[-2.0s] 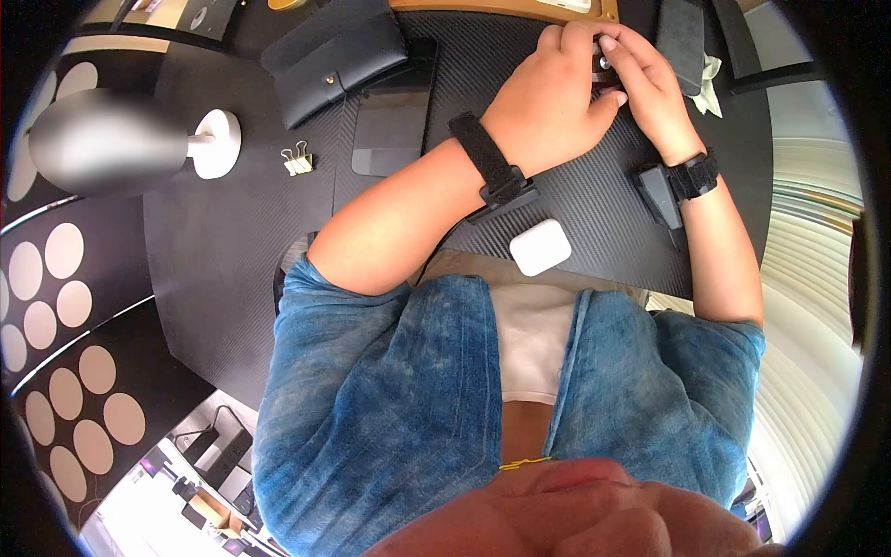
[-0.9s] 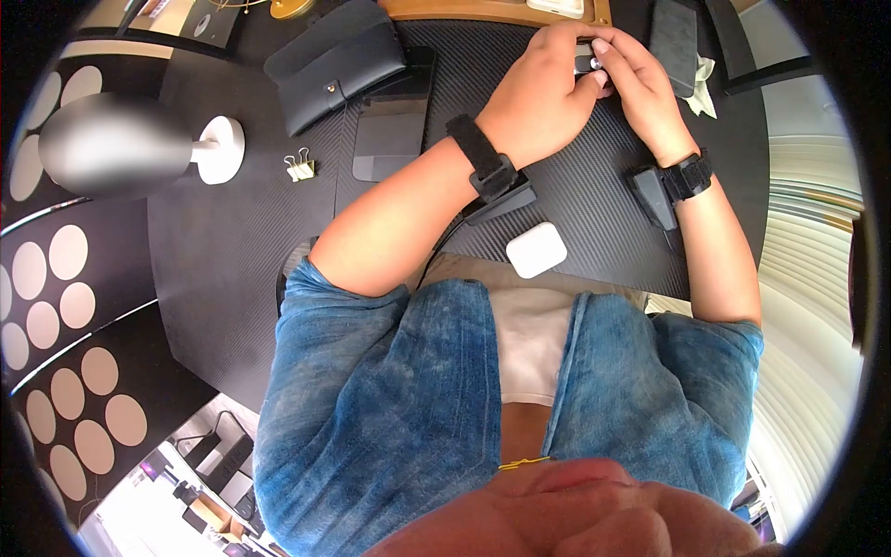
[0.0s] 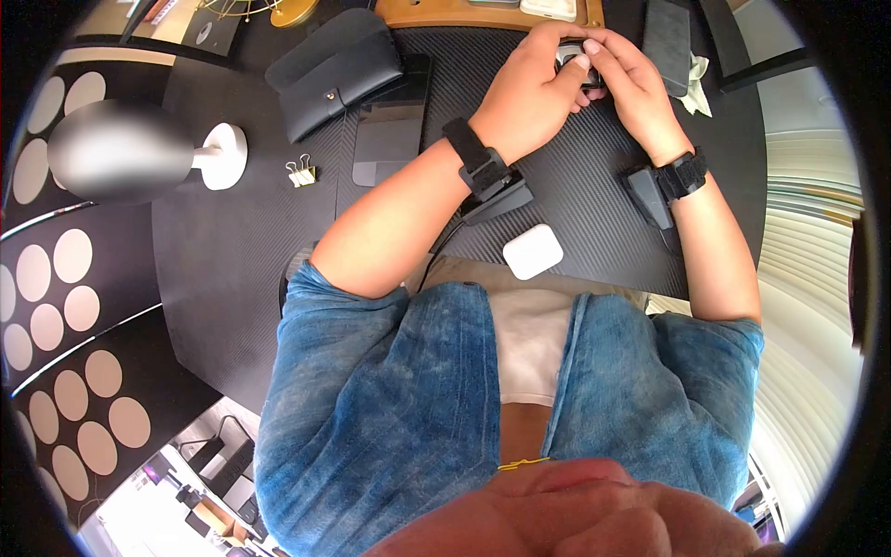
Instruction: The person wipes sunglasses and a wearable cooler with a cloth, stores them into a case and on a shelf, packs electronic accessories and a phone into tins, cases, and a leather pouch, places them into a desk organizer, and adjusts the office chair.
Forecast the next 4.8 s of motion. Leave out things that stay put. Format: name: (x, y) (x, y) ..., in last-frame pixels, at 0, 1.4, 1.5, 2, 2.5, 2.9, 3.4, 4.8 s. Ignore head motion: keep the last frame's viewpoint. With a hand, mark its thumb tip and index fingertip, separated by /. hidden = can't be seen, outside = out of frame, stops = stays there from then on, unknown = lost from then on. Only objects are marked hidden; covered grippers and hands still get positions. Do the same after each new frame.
left hand: (586, 63)/(581, 44) (572, 44)/(575, 40) (577, 49)/(575, 40) (558, 37)/(578, 40) (560, 36)/(567, 37) (594, 66)/(576, 35) (577, 48)/(569, 30) (562, 28)/(572, 39)

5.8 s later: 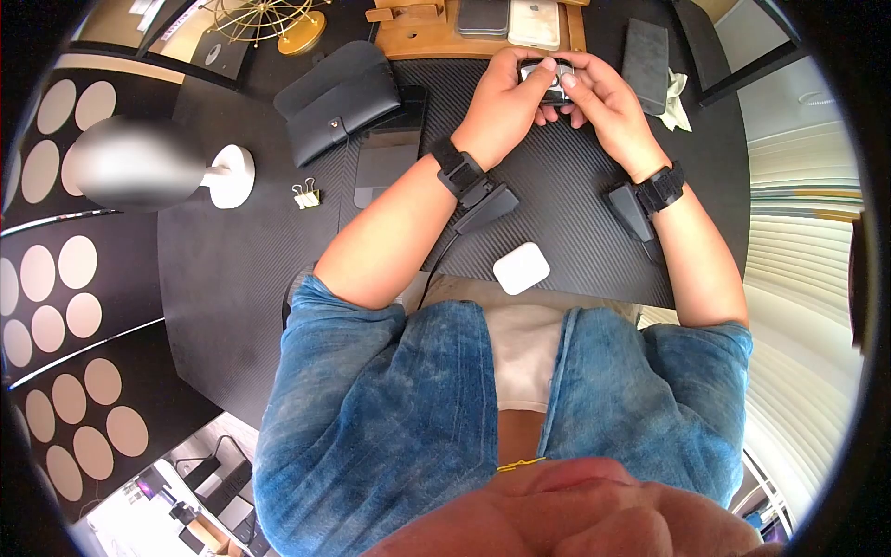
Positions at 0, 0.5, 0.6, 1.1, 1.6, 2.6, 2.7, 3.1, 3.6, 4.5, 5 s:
black and silver earbud case: (548, 81) (549, 79) (549, 81) (545, 78) (547, 79) (554, 68) (555, 73) (561, 74) (556, 72) (546, 65) (473, 32)
left hand: (551, 65)/(553, 66) (537, 55)/(550, 66) (537, 55)/(550, 66) (554, 68)/(550, 63) (545, 61)/(550, 63) (567, 75)/(559, 58) (563, 68)/(562, 61) (547, 53)/(561, 80) (547, 58)/(555, 65) (554, 71)/(542, 52) (502, 44)/(453, 20)
right hand: (567, 80)/(550, 62) (574, 77)/(551, 58) (570, 80)/(552, 58) (565, 80)/(550, 59) (569, 78)/(551, 58) (581, 67)/(557, 52) (583, 67)/(561, 47) (573, 79)/(556, 61) (571, 79)/(554, 50) (564, 85)/(560, 42) (566, 80)/(556, 48)

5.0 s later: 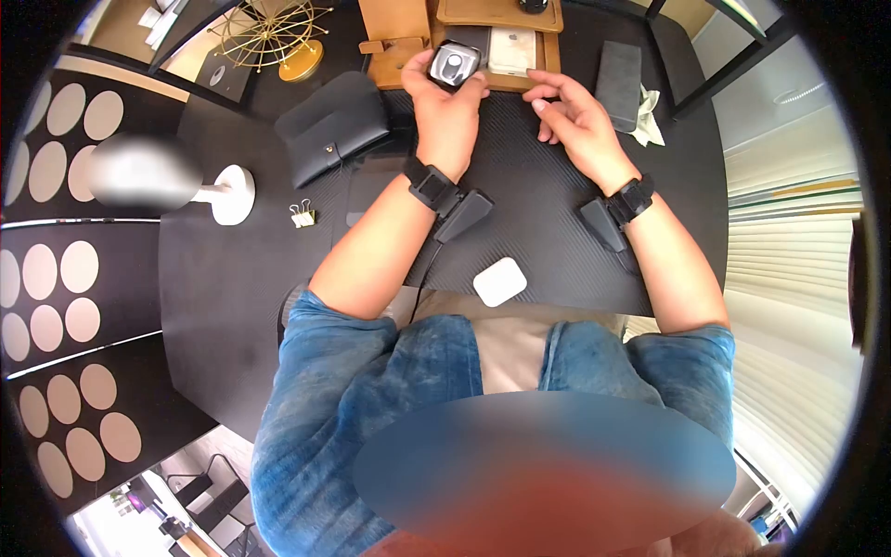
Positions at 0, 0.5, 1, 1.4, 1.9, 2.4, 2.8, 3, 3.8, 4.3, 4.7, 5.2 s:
black and silver earbud case: (454, 64) (446, 67) (484, 61) (497, 48) (507, 40) stops
white earbud charging case: (500, 281) (500, 281) (500, 281) (500, 281) (500, 281) (500, 281) (504, 153) (529, 98) (529, 88) (516, 78) stops
left hand: (479, 75)/(436, 53) (472, 76)/(434, 58) (506, 73)/(464, 50) (521, 65)/(477, 46) (517, 58)/(472, 36) (506, 303)/(508, 245) (525, 185)/(514, 154) (552, 119)/(521, 84) (527, 95)/(536, 79) (517, 90)/(515, 66) (515, 90)/(516, 69) (509, 84)/(514, 71)
right hand: (538, 105)/(529, 76) (534, 106)/(520, 91) (536, 104)/(519, 91) (539, 100)/(524, 85) (540, 96)/(526, 84) (537, 103)/(522, 91) (542, 97)/(523, 90) (546, 94)/(528, 84) (559, 83)/(541, 81) (547, 91)/(542, 77) (546, 94)/(542, 83) (566, 81)/(557, 70)

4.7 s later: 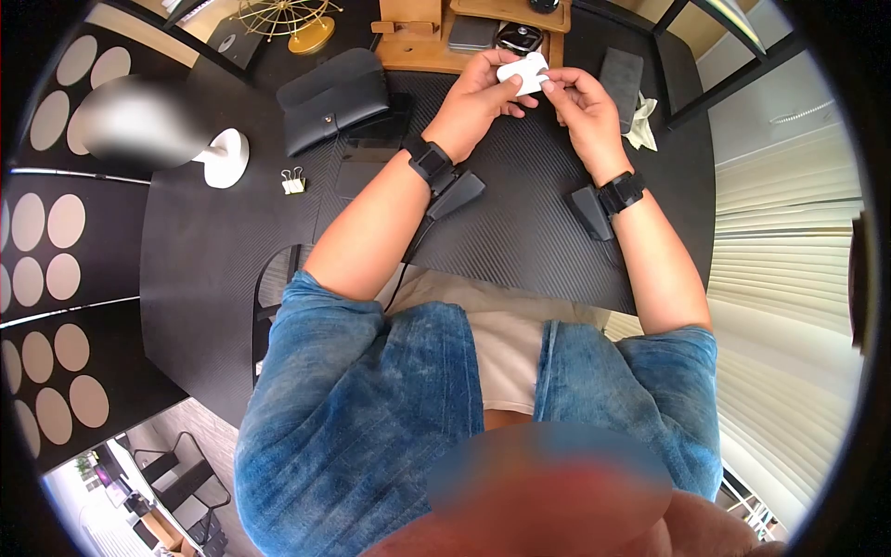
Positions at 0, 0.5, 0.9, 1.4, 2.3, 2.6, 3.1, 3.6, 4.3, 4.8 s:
white earbud charging case: (522, 74) (521, 75) (519, 76) (522, 78) (525, 91) (515, 76) (522, 80) (524, 86) (522, 88) (530, 106)
white earbud: hidden (558, 70) (540, 79) (533, 88) (502, 77) (487, 68) (494, 67) (496, 66) (498, 65) (509, 76)
white earbud: hidden hidden hidden hidden hidden (555, 78) (550, 80) (552, 80) (538, 90) hidden
left hand: (517, 79)/(520, 61) (512, 74)/(518, 63) (518, 75)/(519, 66) (524, 82)/(525, 69) (513, 82)/(527, 77) (496, 75)/(511, 64) (504, 74)/(517, 68) (505, 71)/(518, 70) (509, 68)/(522, 74) (524, 78)/(531, 87)
right hand: (546, 87)/(544, 78) (568, 77)/(560, 66) (544, 91)/(541, 76) (536, 99)/(535, 82) (541, 91)/(543, 81) (558, 84)/(560, 75) (553, 84)/(553, 75) (556, 85)/(554, 74) (541, 91)/(537, 77) (539, 94)/(538, 78)

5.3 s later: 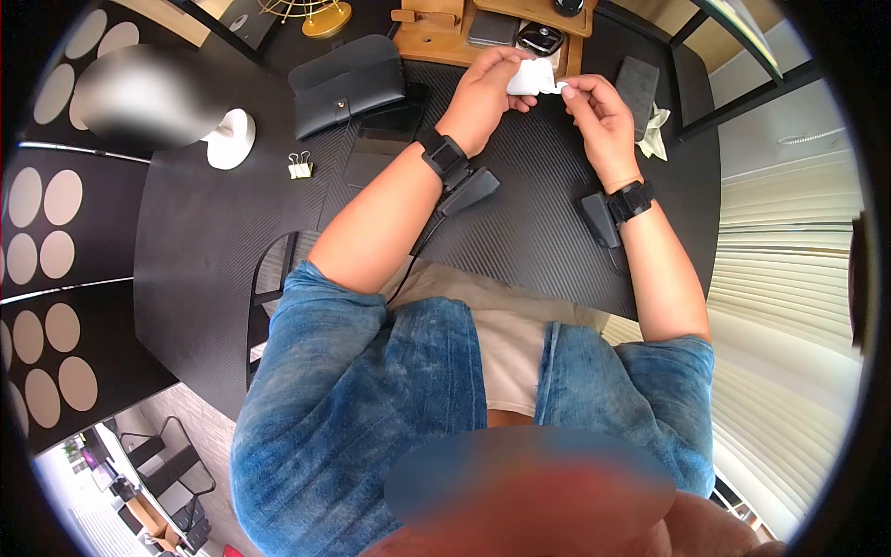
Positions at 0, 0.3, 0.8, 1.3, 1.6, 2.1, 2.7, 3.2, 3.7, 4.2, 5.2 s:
white earbud charging case: (530, 78) (529, 79) (531, 79) (528, 76) (529, 77) (538, 81) (535, 79) (542, 80) (505, 49) (495, 29) (499, 25)
left hand: (513, 61)/(530, 61) (512, 63)/(530, 66) (514, 63)/(532, 63) (507, 61)/(528, 57) (507, 61)/(530, 58) (522, 65)/(537, 64) (527, 69)/(540, 64) (544, 94)/(546, 64) (516, 66)/(504, 40) (500, 34)/(483, 23) (541, 62)/(523, 35)
right hand: (566, 92)/(564, 84) (560, 99)/(557, 86) (559, 99)/(557, 90) (560, 95)/(559, 95) (565, 95)/(566, 90) (554, 101)/(560, 100) (563, 93)/(559, 75) (557, 95)/(555, 76) (555, 94)/(551, 80) (552, 98)/(543, 88) (549, 99)/(542, 94)

